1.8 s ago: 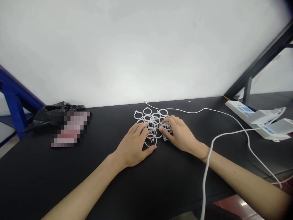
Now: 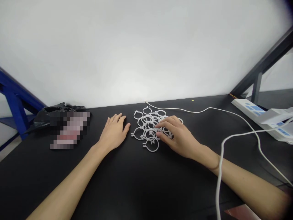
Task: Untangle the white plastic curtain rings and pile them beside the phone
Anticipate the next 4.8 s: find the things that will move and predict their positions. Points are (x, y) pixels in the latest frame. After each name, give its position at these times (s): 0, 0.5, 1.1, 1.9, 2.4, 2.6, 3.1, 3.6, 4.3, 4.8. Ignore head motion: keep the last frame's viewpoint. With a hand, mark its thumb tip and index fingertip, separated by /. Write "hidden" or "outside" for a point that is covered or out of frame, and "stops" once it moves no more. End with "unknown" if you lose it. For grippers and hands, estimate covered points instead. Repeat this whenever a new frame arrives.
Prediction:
white plastic curtain ring: (152, 145) (152, 145) (156, 145) (157, 137) (151, 133) (152, 134) (152, 134) (150, 134) (146, 134) (106, 115)
left hand: (129, 123)/(126, 117) (128, 123)/(125, 117) (129, 124)/(126, 118) (157, 143)/(156, 142) (155, 139)/(153, 139) (155, 140)/(154, 140) (153, 140)/(153, 141) (154, 141)/(153, 142) (148, 134)/(147, 134) (107, 117)/(109, 117)
right hand: (157, 134)/(155, 129) (154, 153)/(149, 138) (155, 140)/(153, 139) (159, 132)/(161, 135) (163, 131)/(156, 123) (161, 132)/(154, 124) (161, 132)/(155, 128) (160, 132)/(157, 131) (160, 131)/(155, 123) (155, 142)/(152, 134)

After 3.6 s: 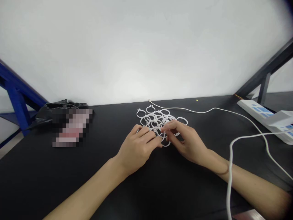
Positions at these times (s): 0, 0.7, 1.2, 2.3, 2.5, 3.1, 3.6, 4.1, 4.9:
white plastic curtain ring: (158, 134) (153, 134) (109, 113) stops
white plastic curtain ring: (165, 141) (165, 141) (165, 141) (155, 141) (155, 140) (156, 138) (111, 113) (112, 114) (113, 115)
left hand: (160, 141)/(159, 143) (154, 134)/(152, 134) (111, 115)/(112, 115) (166, 150)/(159, 132) (166, 150)/(159, 132) (161, 143)/(157, 131) (116, 112)/(111, 106) (127, 117)/(129, 115) (150, 132)/(156, 126)
right hand: (167, 132)/(163, 131) (167, 131)/(162, 123) (161, 143)/(158, 133) (165, 141)/(162, 135) (164, 139)/(161, 137) (165, 135)/(163, 136) (161, 134)/(156, 124) (158, 136)/(154, 127) (157, 139)/(154, 133)

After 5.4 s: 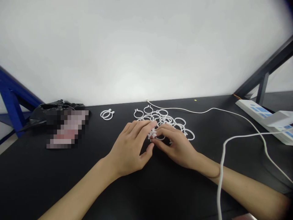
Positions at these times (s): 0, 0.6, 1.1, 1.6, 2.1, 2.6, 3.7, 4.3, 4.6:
white plastic curtain ring: (152, 133) (150, 135) (150, 135) (125, 117) (108, 116) (103, 120) stops
white plastic curtain ring: hidden hidden hidden hidden (148, 142) (159, 147) (155, 128) (145, 124) (145, 123)
white plastic curtain ring: hidden hidden hidden hidden hidden (153, 135) (158, 131) (155, 127) (155, 127)
left hand: (151, 141)/(157, 123) (152, 139)/(152, 125) (154, 140)/(152, 126) (129, 120)/(126, 111) (112, 119)/(109, 108) (126, 119)/(132, 112) (152, 137)/(154, 138) (146, 130)/(145, 133) (144, 130)/(144, 132)
right hand: (154, 139)/(154, 139) (160, 137)/(155, 130) (162, 133)/(157, 134) (152, 141)/(149, 131) (151, 150)/(147, 151) (162, 133)/(159, 130) (157, 136)/(155, 134) (161, 132)/(163, 130) (162, 130)/(163, 129)

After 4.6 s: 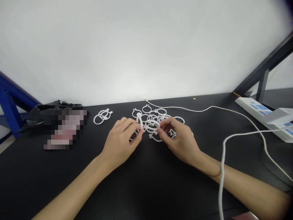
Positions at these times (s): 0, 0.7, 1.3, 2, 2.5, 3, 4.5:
white plastic curtain ring: (140, 122) (144, 132) (135, 120) (114, 116) (102, 114) stops
white plastic curtain ring: (152, 126) (151, 127) (151, 128) (151, 132) (143, 129) (145, 134) (141, 133)
left hand: (141, 129)/(141, 132) (143, 134)/(151, 135) (137, 128)/(142, 126) (120, 118)/(126, 113) (146, 138)/(146, 117) (149, 140)/(146, 127) (145, 137)/(146, 125)
right hand: (159, 129)/(160, 128) (160, 129)/(154, 126) (157, 132)/(155, 119) (151, 144)/(143, 140) (153, 147)/(143, 139) (155, 138)/(150, 134) (156, 136)/(152, 129)

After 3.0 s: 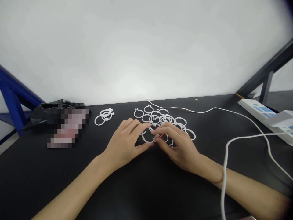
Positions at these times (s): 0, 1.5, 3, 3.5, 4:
white plastic curtain ring: (148, 135) (144, 134) (105, 121) stops
white plastic curtain ring: hidden hidden (150, 139) (148, 134) (109, 114)
left hand: (152, 140)/(149, 127) (148, 138)/(149, 126) (155, 145)/(155, 132) (148, 137)/(154, 129) (117, 119)/(121, 108)

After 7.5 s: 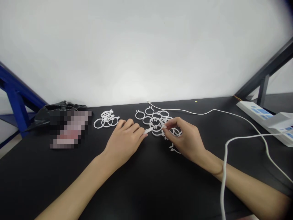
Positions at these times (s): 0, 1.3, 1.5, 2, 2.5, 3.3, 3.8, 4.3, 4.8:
white plastic curtain ring: (156, 126) (153, 129) (152, 134) (151, 136) (143, 127) (117, 114) stops
white plastic curtain ring: (147, 131) (148, 144) (148, 144) (148, 144) (148, 144) (151, 137) (150, 144) (151, 138) (150, 139)
left hand: (146, 133)/(141, 136) (149, 138)/(148, 124) (153, 140)/(153, 124) (155, 142)/(152, 129) (146, 131)/(143, 120) (146, 129)/(145, 128) (149, 135)/(153, 132) (158, 147)/(155, 130) (155, 144)/(155, 131)
right hand: (165, 128)/(166, 127) (163, 132)/(163, 130) (161, 135)/(160, 131) (161, 138)/(157, 136) (158, 136)/(156, 122) (159, 141)/(156, 143) (159, 142)/(153, 136) (159, 138)/(155, 135) (159, 139)/(155, 137)

